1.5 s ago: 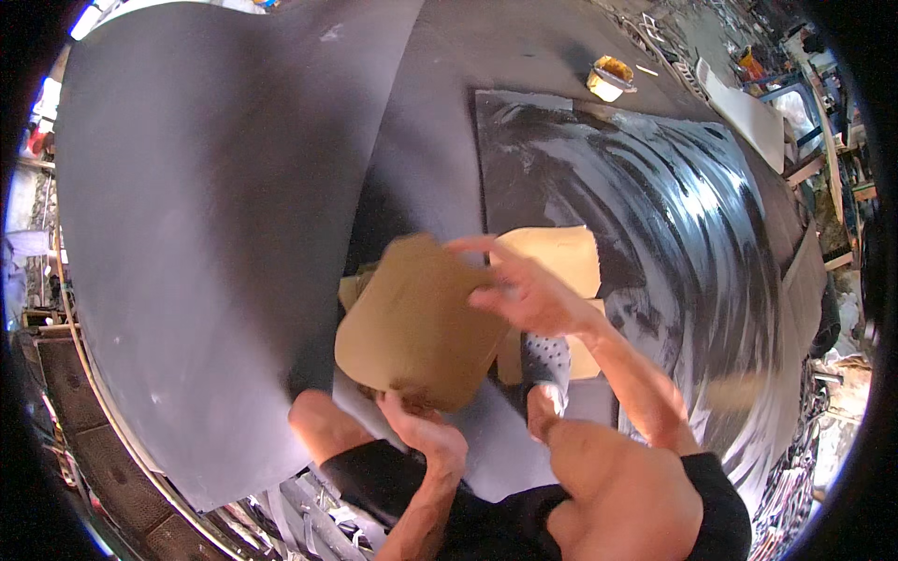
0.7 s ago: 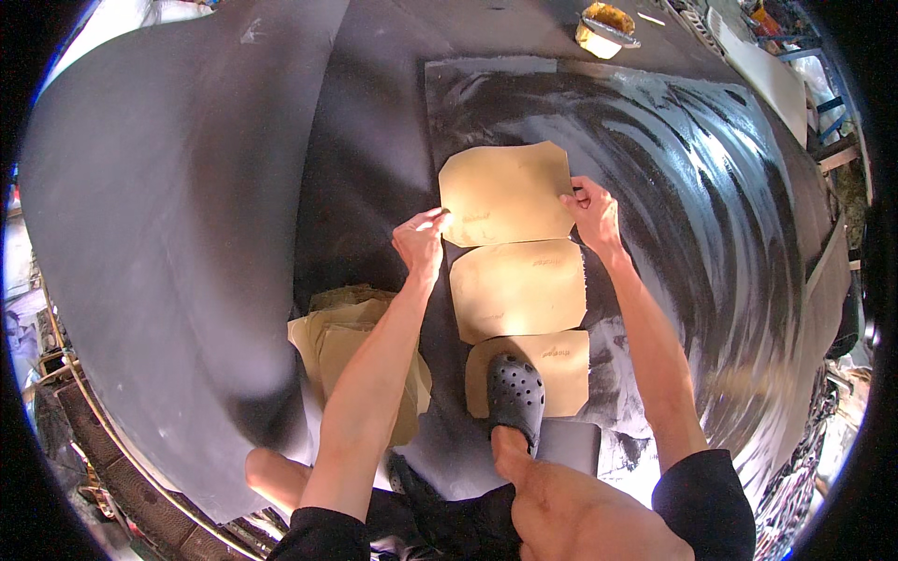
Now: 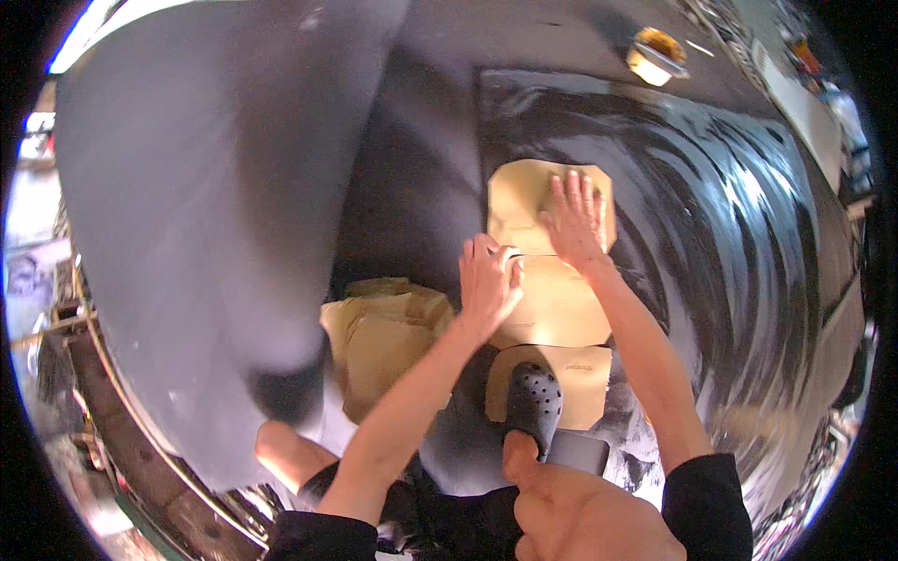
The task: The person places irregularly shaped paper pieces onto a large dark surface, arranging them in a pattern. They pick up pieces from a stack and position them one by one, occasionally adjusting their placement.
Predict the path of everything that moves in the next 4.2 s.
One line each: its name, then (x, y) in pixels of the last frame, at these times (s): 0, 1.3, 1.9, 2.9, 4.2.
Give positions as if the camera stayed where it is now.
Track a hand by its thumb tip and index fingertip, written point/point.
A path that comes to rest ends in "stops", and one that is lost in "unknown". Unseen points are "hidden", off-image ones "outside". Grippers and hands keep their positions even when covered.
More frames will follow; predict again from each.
tan sheet with clipped corners: (382, 362) (375, 426) (421, 416) (540, 114) (535, 126)
left hand: (514, 268)/(512, 243) (346, 449)/(346, 432) (326, 395)/(369, 381) (488, 136)/(480, 133) (473, 246)/(463, 217)
right hand: (544, 215)/(557, 177) (426, 381)/(402, 386) (508, 378)/(460, 387) (591, 131)/(597, 123) (546, 130)/(556, 105)

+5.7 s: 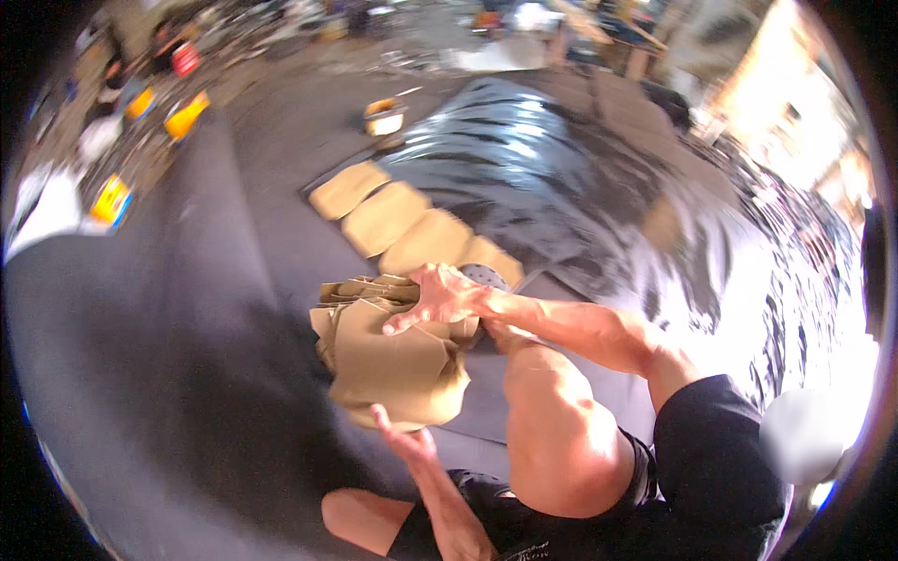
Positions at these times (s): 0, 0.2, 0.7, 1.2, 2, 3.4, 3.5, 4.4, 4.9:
stack of tan sheets: (396, 353) (463, 356) (501, 387) (531, 373) (568, 349) stops
tan sheet with wavy edges: hidden hidden hidden hidden (544, 357) (789, 365) (785, 366) (727, 392) (727, 390)
left hand: (376, 408)/(373, 393) (389, 371)/(382, 366) (434, 394)/(418, 399) (472, 386)/(455, 379) (470, 396)/(446, 386) (755, 343)/(751, 326) (746, 349)/(733, 341) (695, 384)/(687, 376) (693, 381)/(696, 364)
right hand: (388, 333)/(403, 302) (496, 337)/(492, 321) (546, 383)/(545, 374) (557, 378)/(569, 351) (594, 363)/(581, 341) (779, 396)/(783, 388) (779, 398)/(781, 391) (722, 421)/(719, 423) (718, 426)/(727, 426)

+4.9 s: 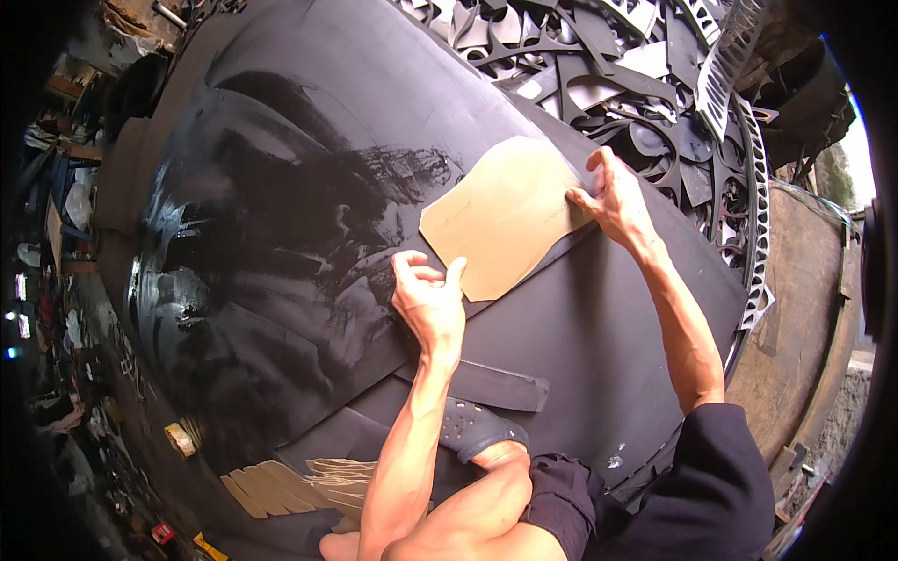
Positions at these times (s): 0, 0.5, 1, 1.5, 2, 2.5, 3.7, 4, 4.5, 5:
tan sheet with wavy edges: hidden hidden (382, 501) (337, 526) (286, 404) (430, 129) (427, 145) stops
tan sheet with wavy edges: hidden hidden hidden hidden hidden hidden hidden hidden (393, 494) (393, 470)
left hand: (454, 260)/(423, 252) (397, 400)/(377, 386) (386, 508)/(398, 513) (371, 556)/(368, 559) (283, 429)/(202, 437) (407, 201)/(394, 205) (392, 294)/(381, 275) (350, 512)/(345, 516) (415, 499)/(417, 505) (430, 494)/(426, 508)
right hand: (578, 193)/(592, 167) (501, 201)/(505, 155) (368, 487)/(347, 477) (337, 510)/(329, 501) (379, 385)/(311, 353) (491, 99)/(481, 73) (430, 116)/(439, 75) (368, 247)/(360, 202) (372, 489)/(355, 486) (327, 487)/(315, 481)

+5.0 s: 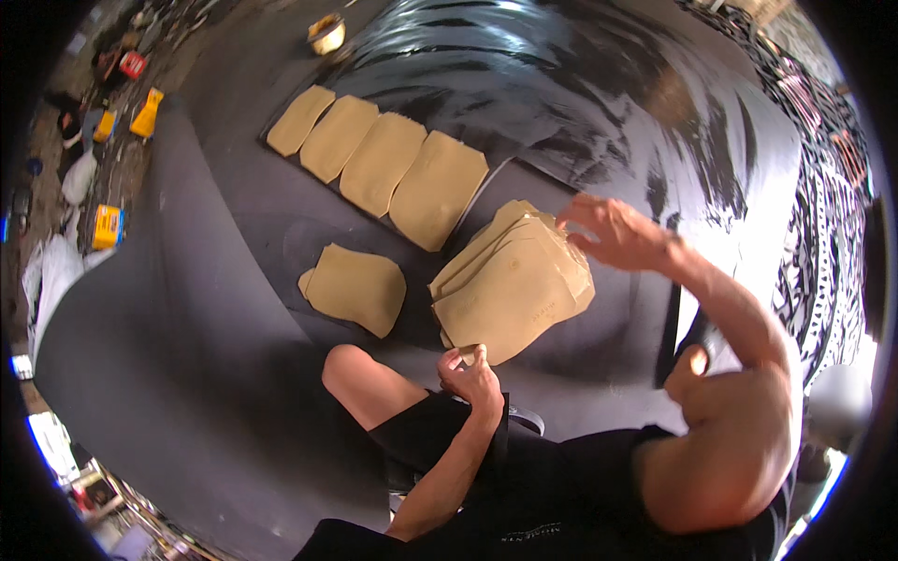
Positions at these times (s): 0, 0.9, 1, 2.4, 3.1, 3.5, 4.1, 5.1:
tan sheet with wavy edges: (508, 299) (791, 191) (782, 194) (760, 200) stops
long narrow tan piece: hidden hidden hidden hidden (428, 331) (481, 312) (755, 252) (737, 264)
small narrow tan piece: hidden hidden hidden hidden hidden hidden (782, 227) (766, 294)
left hand: (481, 349)/(448, 352) (760, 190)/(757, 180) (753, 194)/(746, 185) (709, 204)/(711, 185) (421, 339)/(403, 355) (469, 311)/(449, 317) (753, 214)/(750, 224) (729, 242)/(720, 230)
right hand: (574, 241)/(561, 223) (790, 214)/(793, 200) (785, 219)/(787, 208) (756, 207)/(767, 192) (744, 191)/(758, 179) (743, 189)/(751, 177) (775, 245)/(778, 231) (758, 277)/(752, 270)

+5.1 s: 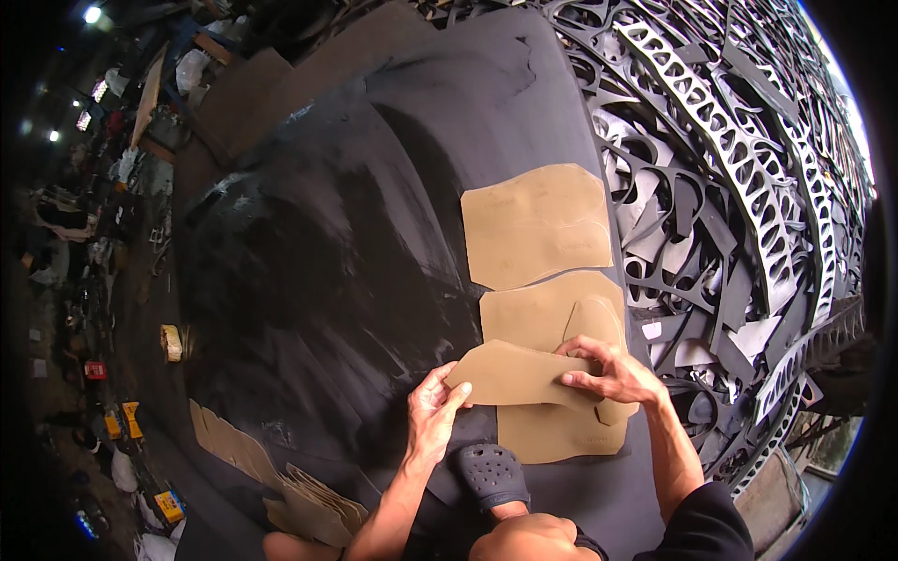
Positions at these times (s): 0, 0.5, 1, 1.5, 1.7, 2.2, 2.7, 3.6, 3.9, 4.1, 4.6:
long narrow tan piece: (522, 376) (563, 316) (555, 331) (555, 331) (555, 331) (555, 331) (555, 331) (555, 331) (555, 331) (555, 331) (573, 329)
tan sheet with wavy edges: hidden hidden (334, 509) (337, 507) (328, 513) (363, 438) (521, 222) (512, 127) (505, 123) (500, 128) (512, 129)
left hand: (469, 382)/(461, 359) (487, 353)/(479, 336) (324, 529)/(334, 534) (344, 526)/(344, 543) (335, 529)/(325, 536) (357, 424)/(262, 413) (472, 279)/(439, 229) (459, 169)/(444, 151) (483, 189)/(488, 135) (512, 221)/(493, 174) (577, 368)/(565, 317)
right hand: (566, 376)/(564, 355) (637, 295)/(639, 273) (588, 300)/(594, 274) (517, 329)/(516, 305) (478, 356)/(466, 338) (472, 380)/(448, 354) (597, 235)/(592, 210) (583, 138)/(597, 112) (526, 140)/(526, 100) (521, 132)/(522, 96) (619, 331)/(638, 296)

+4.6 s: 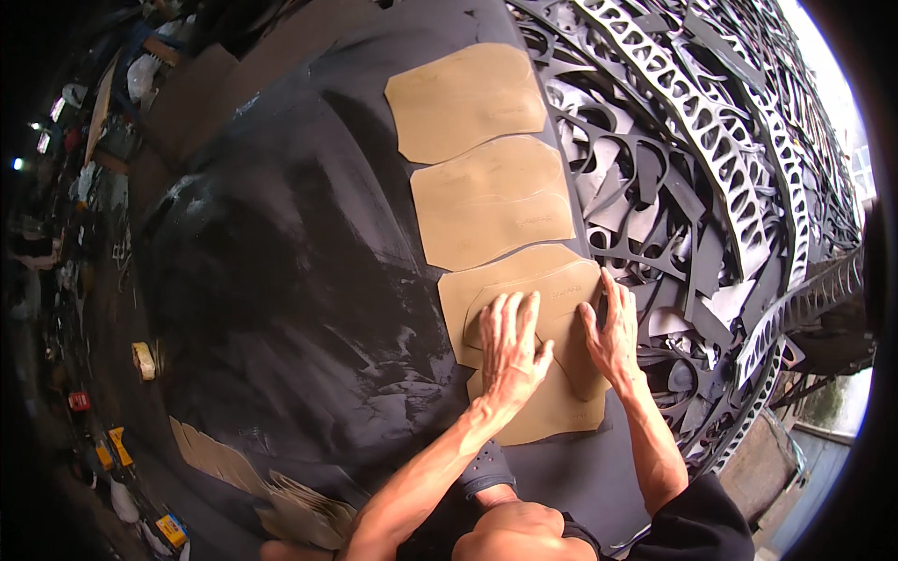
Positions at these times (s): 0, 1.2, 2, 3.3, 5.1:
long narrow tan piece: (540, 306) (447, 40) (440, 46) hidden (196, 480)
tan sheet with wavy edges: hidden hidden hidden (345, 486) (292, 476)
left hand: (548, 345)/(530, 294) (391, 64)/(380, 63) (426, 99)/(406, 76) (330, 488)/(332, 511) (280, 497)/(274, 509)
right hand: (588, 305)/(605, 268) (508, 25)/(514, 26) (460, 34)/(474, 4) (448, 278)/(432, 263) (384, 492)/(356, 475)

